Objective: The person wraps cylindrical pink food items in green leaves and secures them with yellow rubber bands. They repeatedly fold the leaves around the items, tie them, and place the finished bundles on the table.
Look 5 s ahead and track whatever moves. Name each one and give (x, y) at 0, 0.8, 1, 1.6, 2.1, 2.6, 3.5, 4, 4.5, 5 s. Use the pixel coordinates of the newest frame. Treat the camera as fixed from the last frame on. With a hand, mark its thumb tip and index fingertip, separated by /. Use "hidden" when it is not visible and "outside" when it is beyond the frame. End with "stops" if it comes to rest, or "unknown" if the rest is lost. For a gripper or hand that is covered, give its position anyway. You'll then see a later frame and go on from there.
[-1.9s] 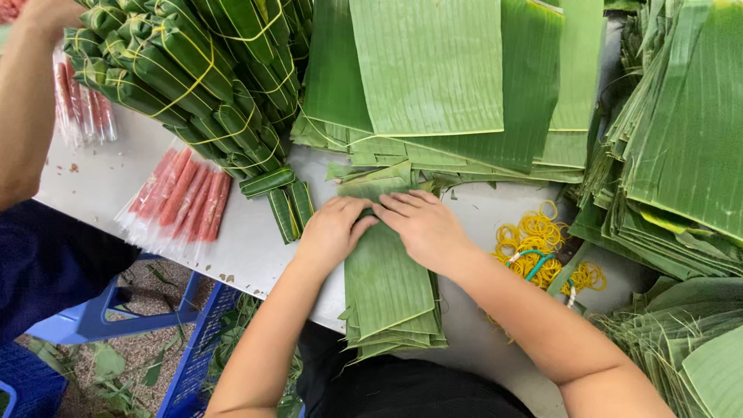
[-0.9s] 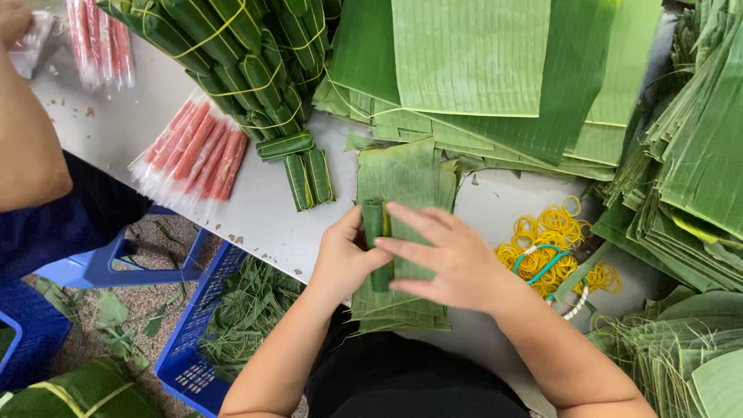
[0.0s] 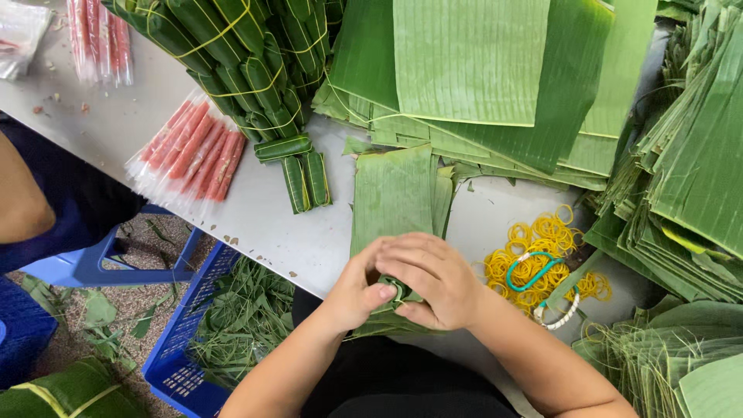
green leaf-wrapped roll: (395, 288) (397, 273) (413, 281) (417, 272) (427, 270) (434, 241) (351, 192) (394, 261) (413, 243) (390, 310)
yellow rubber band: hidden hidden hidden hidden hidden (404, 239) (365, 259) (406, 262) (412, 250) (385, 322)
left hand: (393, 290)/(410, 246) (400, 322)/(379, 233) (393, 308)/(410, 253) (418, 314)/(387, 243) (418, 319)/(395, 237) (378, 311)/(391, 221) (324, 245)/(337, 197) (401, 300)/(358, 229) (409, 290)/(393, 211) (366, 368)/(402, 270)
right hand: (392, 307)/(384, 264) (416, 257)/(411, 238) (415, 263)/(405, 252) (472, 229)/(470, 214) (551, 205)/(559, 205) (421, 241)/(413, 240) (412, 336)/(397, 317) (405, 283)/(386, 247) (399, 290)/(397, 261) (426, 266)/(421, 282)

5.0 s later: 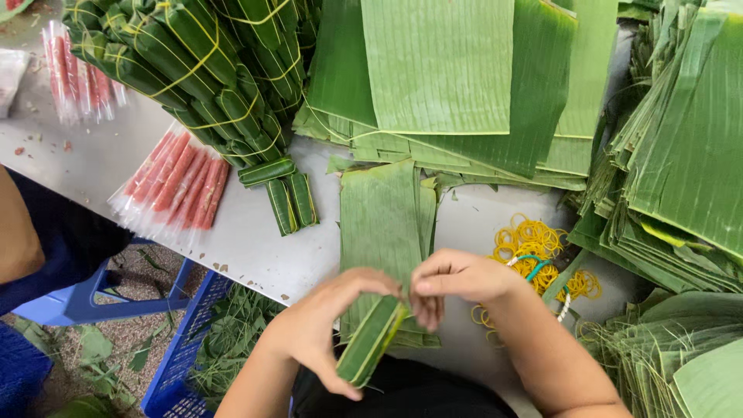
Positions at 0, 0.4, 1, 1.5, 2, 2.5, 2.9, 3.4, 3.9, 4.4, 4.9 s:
green leaf-wrapped roll: (371, 340) (287, 196) (279, 194) stops
pale green banana leaf sheet: (439, 65) (439, 65) (377, 188) (150, 236) (369, 226) (353, 203) (251, 200) (274, 211) (388, 297) (392, 319) (387, 298)
left hand: (362, 389)/(390, 287) (302, 222)/(272, 181) (335, 206)/(340, 185) (208, 218)/(226, 206) (366, 241)/(376, 236) (361, 216)/(372, 202) (247, 198)/(259, 192) (276, 217)/(275, 197) (367, 267)/(391, 261) (400, 316)/(395, 308) (372, 298)/(364, 287)
right hand: (416, 279)/(413, 295) (482, 108)/(526, 74) (452, 253)/(439, 241) (546, 179)/(544, 161) (430, 234)/(429, 225) (398, 248)/(401, 205) (427, 253)/(425, 256) (343, 329)/(335, 308) (405, 315)/(383, 297) (394, 308)/(418, 293) (400, 291)/(394, 273)

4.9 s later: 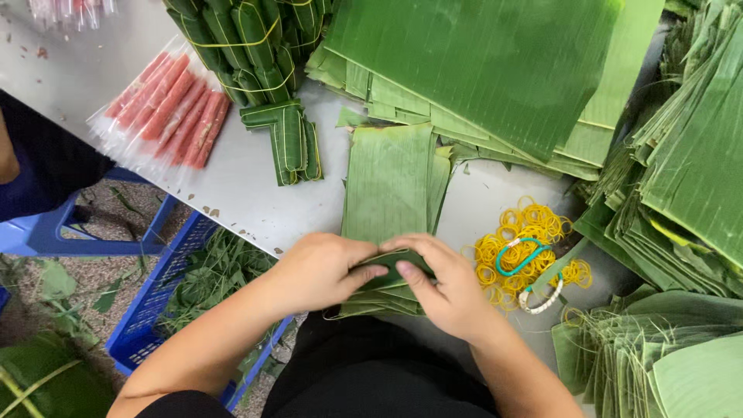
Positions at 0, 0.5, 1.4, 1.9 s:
pale green banana leaf sheet: (392, 269) (388, 223) (389, 220) (384, 210)
left hand: (376, 267)/(367, 257) (191, 107)/(180, 103) (356, 239)/(348, 248) (374, 255)/(376, 233)
right hand: (408, 262)/(404, 243) (386, 258)/(364, 235) (417, 246)/(422, 255) (399, 258)/(396, 236)

